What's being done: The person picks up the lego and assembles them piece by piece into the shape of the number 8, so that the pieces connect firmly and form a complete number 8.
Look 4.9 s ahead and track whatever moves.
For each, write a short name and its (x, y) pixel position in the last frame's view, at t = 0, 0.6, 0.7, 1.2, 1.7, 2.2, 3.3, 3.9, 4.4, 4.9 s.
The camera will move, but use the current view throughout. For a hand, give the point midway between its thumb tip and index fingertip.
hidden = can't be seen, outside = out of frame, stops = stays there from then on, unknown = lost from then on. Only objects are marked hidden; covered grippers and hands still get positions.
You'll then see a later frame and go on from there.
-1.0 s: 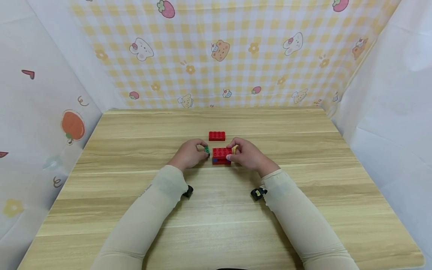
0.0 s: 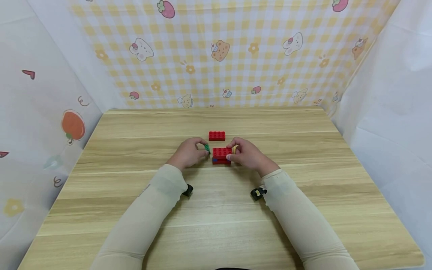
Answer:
left hand: (205, 149) (206, 148) (206, 148) (206, 147) (209, 145) (212, 148) stops

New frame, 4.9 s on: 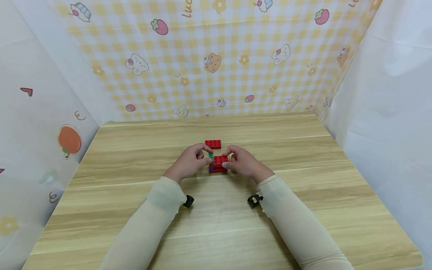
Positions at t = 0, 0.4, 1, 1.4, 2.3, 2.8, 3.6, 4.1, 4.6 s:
right hand: (220, 162) (220, 161) (220, 161) (220, 161) (226, 153) (230, 154) (229, 158) stops

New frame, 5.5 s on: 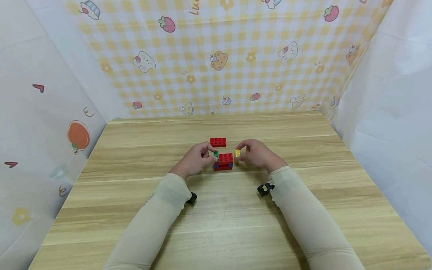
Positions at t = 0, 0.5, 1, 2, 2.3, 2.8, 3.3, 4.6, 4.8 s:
left hand: (215, 156) (215, 156) (215, 156) (215, 156) (215, 156) (215, 156) (214, 156) (208, 147) (206, 143)
right hand: (235, 155) (235, 154) (232, 153) (227, 155) stops

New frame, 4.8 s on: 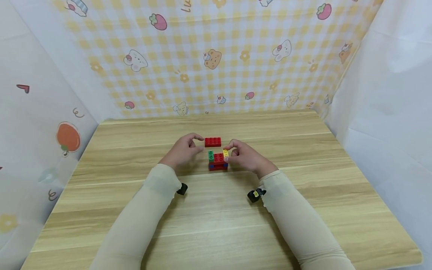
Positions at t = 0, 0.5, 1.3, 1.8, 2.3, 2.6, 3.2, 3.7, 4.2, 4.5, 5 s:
red 2x4 lego brick: (213, 142) (213, 142) (213, 141) (213, 141) (212, 139) (212, 137) (213, 137) (216, 141) (218, 147) stops
left hand: (201, 143) (202, 141) (205, 142) (205, 142) (204, 140) (204, 138) (205, 138) (207, 143) (210, 149) stops

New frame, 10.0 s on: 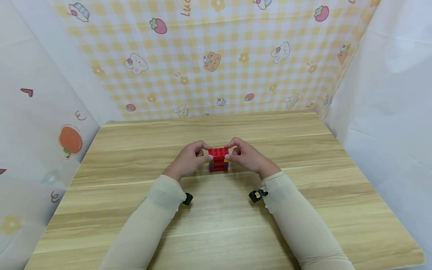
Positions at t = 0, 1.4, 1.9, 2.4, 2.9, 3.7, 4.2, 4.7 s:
small green lego brick: (211, 162) (211, 157) (211, 155) (211, 152) (213, 154) (211, 163) stops
small yellow lego brick: (226, 160) (225, 156) (225, 154) (225, 151) (226, 154) (224, 161) stops
red 2x4 lego brick: (219, 153) (218, 149) (217, 146) (217, 144) (218, 148) (216, 157) stops
left hand: (210, 154) (209, 150) (210, 148) (210, 148) (212, 151) (210, 161) (209, 166) (210, 169)
right hand: (223, 153) (221, 148) (221, 146) (221, 143) (222, 146) (223, 168) stops

